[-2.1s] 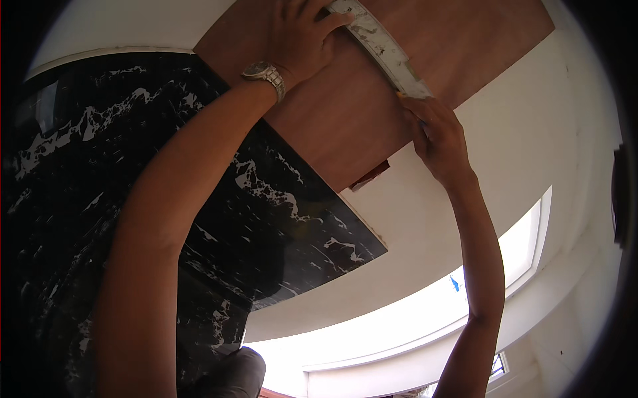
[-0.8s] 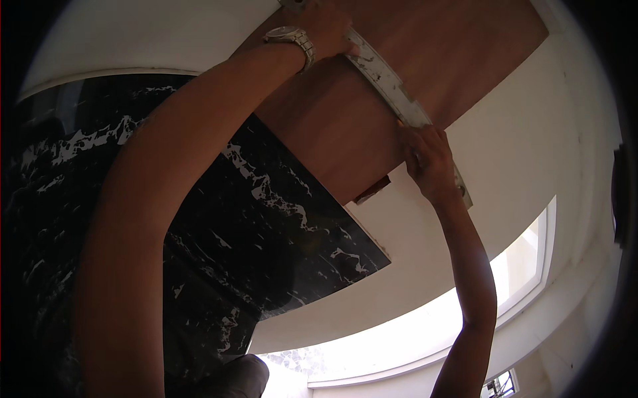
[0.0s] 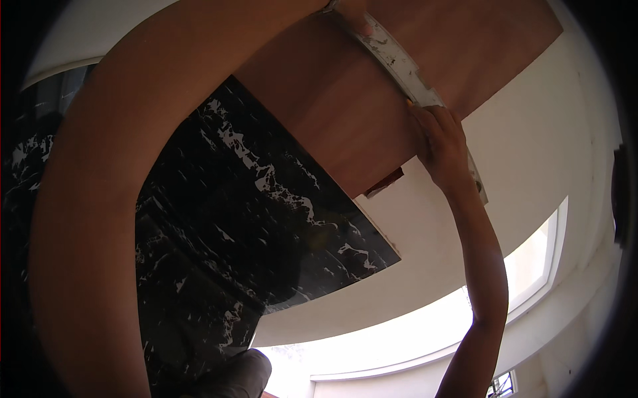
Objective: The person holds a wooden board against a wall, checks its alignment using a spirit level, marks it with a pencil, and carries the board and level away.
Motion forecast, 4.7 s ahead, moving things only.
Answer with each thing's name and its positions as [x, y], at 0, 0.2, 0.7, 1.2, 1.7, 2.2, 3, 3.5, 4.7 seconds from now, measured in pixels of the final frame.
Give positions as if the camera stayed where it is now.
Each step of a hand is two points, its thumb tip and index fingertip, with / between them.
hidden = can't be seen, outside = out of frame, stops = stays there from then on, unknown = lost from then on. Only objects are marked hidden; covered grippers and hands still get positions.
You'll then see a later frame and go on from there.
silver spirit level: [414, 85] [411, 80] [416, 89] [434, 107] [419, 93] [414, 91] [408, 88] [400, 84] [397, 83]
yellow pencil: [411, 103] [400, 91] [412, 110] [384, 76] [353, 45] [350, 37] [353, 42] [355, 46] [434, 145]
left hand: [353, 33]/[331, 7] [355, 37]/[336, 10] [347, 29]/outside [352, 29]/outside [361, 35]/outside unknown
right hand: [420, 130]/[414, 107] [413, 119]/[404, 95] [419, 135]/[414, 113] [377, 80]/[372, 68] [350, 70]/[345, 51] [358, 69]/[353, 44] [294, 27]/[293, 23] [357, 79]/[360, 73] [442, 174]/[436, 150]

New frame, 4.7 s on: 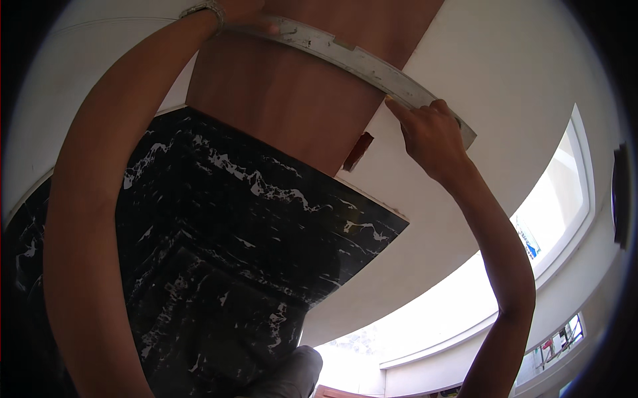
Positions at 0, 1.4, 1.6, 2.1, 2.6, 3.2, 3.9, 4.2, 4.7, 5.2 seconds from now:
silver spirit level: [341, 55] [362, 56] [340, 51] [344, 54] [341, 56] [343, 66] [272, 359] [385, 300] [439, 217] [400, 60]
yellow pencil: [389, 98] hidden hidden [460, 103] [430, 82] [436, 86] [429, 304] [410, 358] [483, 298] [488, 103]
left hand: [269, 32]/[239, 16] [276, 32]/[246, 15] [266, 33]/[231, 17] [271, 31]/[239, 20] [278, 25]/outside [331, 13]/outside [315, 3]/outside outside [323, 53]/[317, 7] [312, 65]/[298, 42]
right hand: [411, 123]/[392, 101] [223, 46]/[224, 41] [263, 66]/[264, 64] [445, 138]/[449, 113] [417, 120]/[426, 88] [421, 127]/[430, 98] outside/[308, 394] [376, 369]/[401, 355] [431, 315]/[458, 300] [451, 133]/[469, 107]

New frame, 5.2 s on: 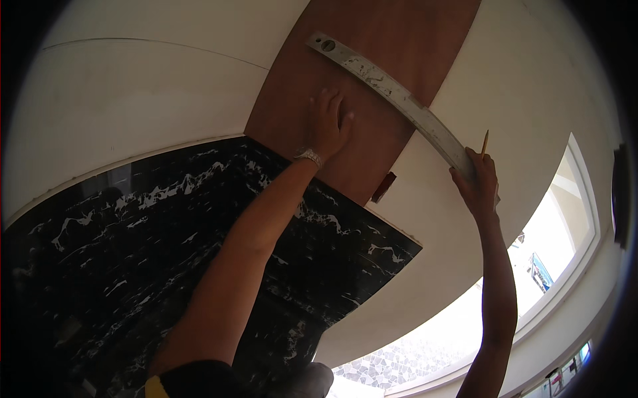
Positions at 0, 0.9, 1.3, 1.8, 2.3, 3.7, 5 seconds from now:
silver spirit level: [417, 113] [382, 105] [381, 106] [379, 105] [377, 108] stops
yellow pencil: [484, 144] [461, 122] [461, 123] [459, 122] [455, 123] [458, 126] [436, 116]
right hand: [456, 172]/[469, 149] [437, 153]/[443, 129] [438, 153]/[443, 129] [436, 152]/[442, 129] [433, 155]/[439, 132] [433, 157]/[440, 135] [412, 144]/[418, 118]

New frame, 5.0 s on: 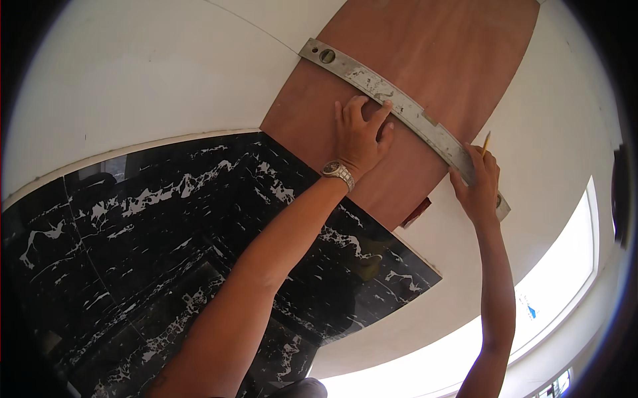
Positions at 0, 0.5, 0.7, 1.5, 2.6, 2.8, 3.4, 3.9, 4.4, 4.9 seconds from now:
silver spirit level: [424, 126] [428, 127] [426, 126] [419, 122] [476, 126] [521, 136] [543, 153] [479, 150] [447, 164] [434, 160]
yellow pencil: [485, 145] [470, 120] [510, 178] hidden hidden hidden hidden hidden hidden hidden
right hand: [455, 171]/[467, 144] [453, 144]/[452, 123] [504, 192]/[516, 159] unknown

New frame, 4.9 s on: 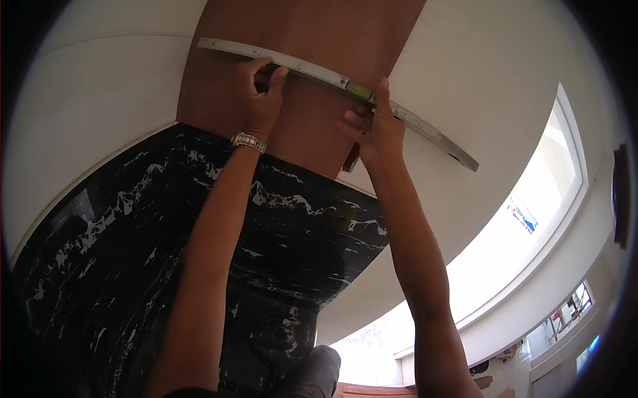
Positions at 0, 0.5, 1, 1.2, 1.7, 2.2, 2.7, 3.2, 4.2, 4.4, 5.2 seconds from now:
silver spirit level: [357, 90] [394, 98] [363, 77] [349, 68] [341, 56] [342, 54] [340, 53] [339, 55] stops
left hand: [286, 68]/[275, 64] [287, 51]/[276, 33] [295, 51]/[282, 33] [299, 55]/[283, 36] [293, 48]/[274, 30] stops
right hand: [384, 80]/[368, 99] [486, 144]/[468, 141] [460, 144]/[474, 141] [449, 140]/[477, 133] [443, 124]/[473, 117] [445, 122]/[474, 116] [443, 125]/[471, 116] [444, 128]/[469, 119] stops

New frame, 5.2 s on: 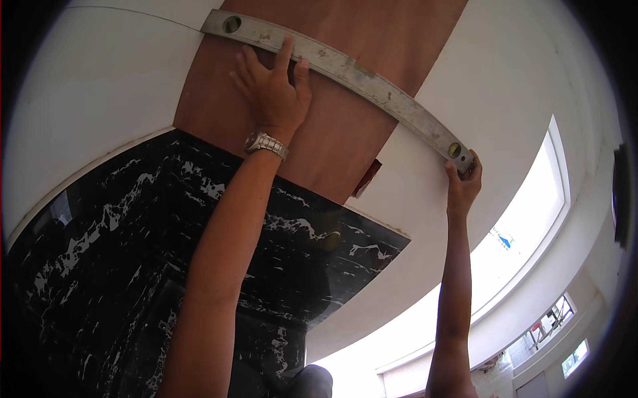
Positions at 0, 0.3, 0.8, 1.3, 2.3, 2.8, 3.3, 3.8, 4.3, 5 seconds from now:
silver spirit level: [359, 80] [361, 79] [362, 80] [360, 78] [350, 79] [350, 78] [342, 75] [346, 78] [350, 79] [360, 81]

